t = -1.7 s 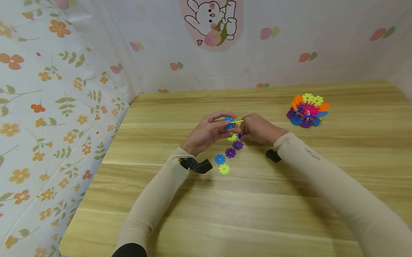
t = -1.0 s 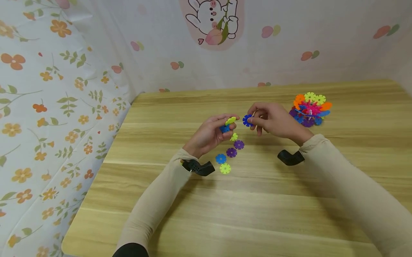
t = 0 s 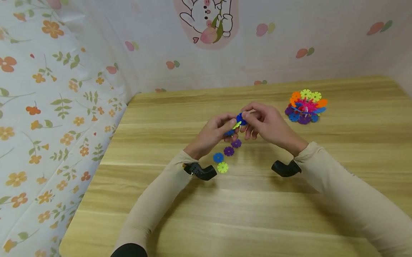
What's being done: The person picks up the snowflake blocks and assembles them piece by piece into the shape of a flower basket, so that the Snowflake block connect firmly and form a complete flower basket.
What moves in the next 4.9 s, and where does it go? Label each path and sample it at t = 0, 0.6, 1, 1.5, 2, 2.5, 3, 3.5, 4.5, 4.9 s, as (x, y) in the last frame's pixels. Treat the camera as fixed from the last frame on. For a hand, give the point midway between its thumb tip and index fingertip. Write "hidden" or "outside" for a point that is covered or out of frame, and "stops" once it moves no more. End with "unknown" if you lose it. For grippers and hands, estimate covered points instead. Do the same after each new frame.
joined blue and yellow snowflake pair: (233, 129) (225, 126) (226, 127) (222, 129) (222, 132) (227, 133) (220, 132) (213, 130) (214, 132) (214, 133)
dark blue snowflake block: (241, 119) (240, 114) (237, 116) (232, 119) (232, 121) (234, 123) (230, 120) (222, 118) (225, 121) (225, 122)
purple snowflake block: (236, 143) (236, 143) (236, 145) (241, 143) (246, 120) (242, 123) (238, 122) (231, 119) (232, 122) (233, 121)
purple snowflake block: (229, 151) (229, 151) (229, 151) (229, 151) (229, 151) (229, 151) (229, 151) (233, 150) (241, 147) (237, 146)
yellow snowflake block: (223, 168) (223, 168) (223, 168) (223, 168) (223, 168) (223, 168) (223, 168) (222, 169) (241, 160) (245, 153)
left hand: (240, 121) (241, 115) (241, 117) (236, 119) (236, 121) (239, 122) (232, 117) (225, 114) (227, 117) (228, 118)
right hand: (245, 116) (236, 149) (236, 150) (241, 145) (251, 123) (247, 125) (241, 128) (225, 176) (243, 159) (248, 155)

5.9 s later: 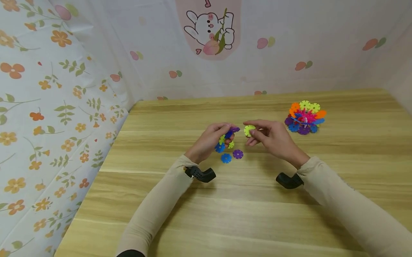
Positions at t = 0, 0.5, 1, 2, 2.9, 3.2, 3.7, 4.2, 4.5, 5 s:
joined blue and yellow snowflake pair: (221, 146) (225, 151) (220, 151) (215, 148) (218, 153) (224, 146) (214, 149) (216, 152) (219, 154) (222, 156)
dark blue snowflake block: (229, 134) (228, 135) (224, 134) (220, 136) (218, 134) (217, 133) (215, 134) (217, 138) hidden hidden
purple snowflake block: (238, 154) (238, 154) (238, 154) (242, 134) (245, 129) (230, 113) (231, 118) (233, 122) (238, 126) (239, 128)
yellow snowflake block: (249, 131) (246, 131) (242, 131) (232, 124) (237, 127) (222, 117) (222, 120) (225, 125) (227, 127) (229, 129)
light blue snowflake block: (226, 158) (226, 158) (226, 158) (226, 158) (226, 158) (226, 158) (226, 156) (246, 123) (249, 125) (248, 128)
left hand: (237, 127) (243, 133) (240, 131) (233, 125) (238, 125) (227, 114) (233, 117) (236, 121) (241, 126) (243, 129)
right hand: (249, 128) (246, 129) (244, 127) (247, 137) (243, 131) (232, 155) (228, 157) (249, 123) (251, 124) (251, 129)

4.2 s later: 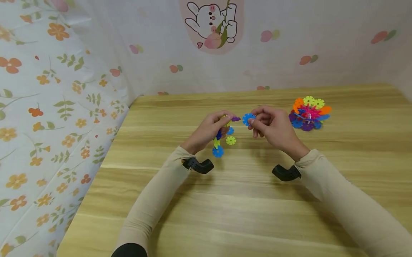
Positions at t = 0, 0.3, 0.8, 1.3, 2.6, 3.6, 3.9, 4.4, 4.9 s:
joined blue and yellow snowflake pair: (218, 149) (221, 151) (224, 153) (225, 150) (219, 140) (223, 149) (223, 151) (222, 149) (214, 149)
dark blue snowflake block: (219, 135) hidden hidden hidden hidden (217, 139) (217, 140) (217, 136) (208, 139)
purple snowflake block: (236, 119) (240, 123) (242, 125) (241, 125) hidden hidden hidden hidden hidden
yellow snowflake block: (227, 121) (229, 124) (231, 126) (231, 125) (220, 117) (224, 125) (225, 126) (225, 123) (214, 122)
yellow snowflake block: (230, 141) (230, 141) (230, 141) (230, 141) (235, 139) (245, 119) (244, 119) (245, 116) (236, 122)
light blue snowflake block: (248, 120) (251, 122) (250, 125) (249, 126) (238, 113) (236, 116) (237, 117) (237, 114) (227, 118)
left hand: (238, 118) (244, 123) (245, 126) (246, 126) (238, 113) (237, 116) (238, 117) (237, 115) (236, 119)
right hand: (251, 120) (254, 121) (254, 126) (252, 127) (237, 139) (251, 122) (251, 122) (250, 119) (239, 126)

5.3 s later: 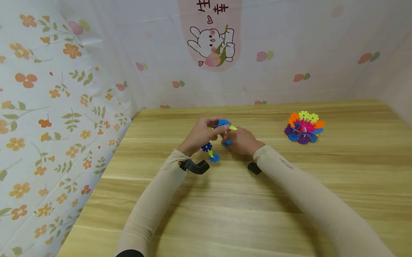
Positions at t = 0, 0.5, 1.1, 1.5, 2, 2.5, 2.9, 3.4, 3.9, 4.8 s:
joined blue and yellow snowflake pair: (213, 156) (210, 157) (215, 155) (216, 154) (219, 156) (218, 157) (224, 146) (234, 138) (218, 136) (215, 139)
dark blue snowflake block: (207, 146) (204, 147) (209, 146) (210, 146) (214, 149) (213, 147) (221, 135) (233, 125) (223, 128) (218, 131)
purple snowflake block: hidden hidden hidden hidden hidden hidden (225, 128) (238, 119) (229, 125) (223, 128)
purple snowflake block: hidden hidden hidden hidden hidden hidden (237, 122) (252, 114) (243, 125) (234, 127)
yellow snowflake block: (213, 132) (213, 131) (212, 130) (214, 131) (216, 133) (224, 128) (230, 124) (244, 114) (236, 123) (229, 127)
yellow snowflake block: (232, 128) (231, 130) (234, 129) (236, 130) (237, 133) (241, 131) (253, 125) (266, 122) (251, 133) (243, 133)
light blue snowflake block: (223, 124) (222, 125) (225, 126) (226, 127) (227, 128) (231, 126) (246, 120) (260, 114) (249, 128) (240, 130)
light blue snowflake block: (227, 142) (234, 144) (244, 131) (245, 131) (245, 133) (246, 132) (258, 129) (270, 128) (253, 140) (246, 139)
left hand: (232, 126) (230, 128) (233, 127) (235, 128) (238, 132) (241, 128) (237, 117) (241, 131) (224, 135) (213, 136)
right hand: (227, 144) (235, 145) (248, 130) (249, 131) (249, 133) (248, 133) (261, 128) (273, 126) (257, 139) (253, 138)

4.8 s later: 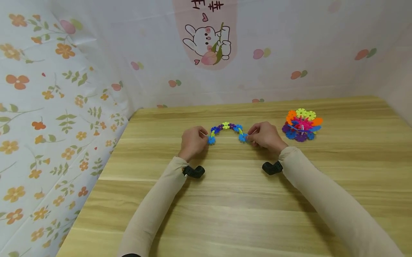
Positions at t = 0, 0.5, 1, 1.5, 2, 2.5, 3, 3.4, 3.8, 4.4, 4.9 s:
joined blue and yellow snowflake pair: (212, 138) (212, 138) (212, 138) (212, 138) (212, 138) (212, 138) (212, 138) (210, 138) (213, 136) (216, 132) (222, 147)
dark blue snowflake block: (215, 130) (215, 130) (215, 130) (215, 130) (215, 130) (215, 130) (215, 130) (214, 129) (216, 126) (220, 120) (229, 136)
purple snowflake block: (220, 127) (220, 127) (220, 127) (220, 127) (220, 127) (220, 127) (220, 127) (220, 127) (222, 124) (228, 117) (239, 133)
purple snowflake block: (232, 126) (232, 126) (232, 126) (232, 126) (232, 126) (232, 126) (232, 126) (232, 126) (234, 124) (243, 116) (254, 133)
yellow snowflake block: (226, 126) (226, 125) (226, 125) (226, 125) (226, 125) (226, 125) (226, 125) (225, 125) (228, 122) (236, 112) (248, 129)
yellow snowflake block: (241, 132) (241, 132) (241, 132) (241, 132) (241, 132) (241, 132) (241, 132) (240, 131) (243, 132) (252, 127) (260, 143)
light blue snowflake block: (238, 128) (238, 128) (238, 128) (238, 128) (238, 128) (238, 128) (238, 128) (237, 128) (240, 128) (250, 119) (259, 136)
light blue snowflake block: (243, 138) (244, 137) (244, 137) (244, 137) (244, 137) (244, 137) (244, 137) (242, 137) (245, 139) (252, 135) (256, 148)
multicolored snowflake basket body: (302, 125) (302, 125) (302, 125) (302, 127) (277, 137) (237, 158) (236, 161) stops
left hand: (210, 135) (247, 118) (284, 123) (290, 123) (262, 133) (223, 155) (212, 150) (207, 138) (211, 137) (226, 142) (245, 148)
right hand: (251, 137) (292, 104) (324, 113) (318, 120) (293, 130) (253, 153) (255, 147) (251, 133) (249, 137) (255, 135) (262, 148)

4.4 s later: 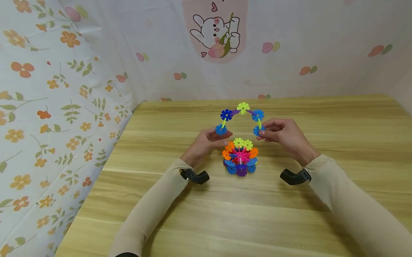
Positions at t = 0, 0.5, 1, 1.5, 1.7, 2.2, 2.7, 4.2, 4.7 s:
joined blue and yellow snowflake pair: (222, 128) (228, 143) (227, 138) (225, 140) (226, 141) (225, 144) (220, 155) stops
dark blue snowflake block: (227, 115) (236, 132) (237, 128) (235, 129) (235, 130) (234, 133) (226, 146) stops
purple snowflake block: (235, 112) (246, 129) (247, 127) (245, 129) (245, 130) (244, 133) (234, 142) stops
purple snowflake block: (250, 112) (261, 129) (262, 130) (260, 133) (259, 133) (259, 135) (252, 143) (249, 139) (251, 138)
yellow snowflake block: (243, 108) (255, 125) (257, 125) (255, 127) (254, 128) (254, 130) (243, 139) stops
yellow snowflake block: (259, 124) (266, 140) (266, 143) (264, 145) (264, 147) (264, 148) (259, 151) (258, 147) (260, 144)
light blue snowflake block: (257, 115) (266, 132) (267, 135) (265, 138) (265, 138) (265, 140) (259, 144) (256, 140) (258, 137)
light blue snowflake block: (259, 131) (262, 145) (260, 148) (259, 153) (259, 152) (259, 154) (257, 155) (261, 150) (260, 148)
left hand: (231, 138) (251, 145) (256, 149) (254, 156) (255, 155) (256, 155) (258, 155) (223, 158) (226, 161)
right hand: (262, 131) (269, 145) (267, 150) (264, 154) (264, 155) (264, 155) (263, 157) (237, 172) (233, 163)

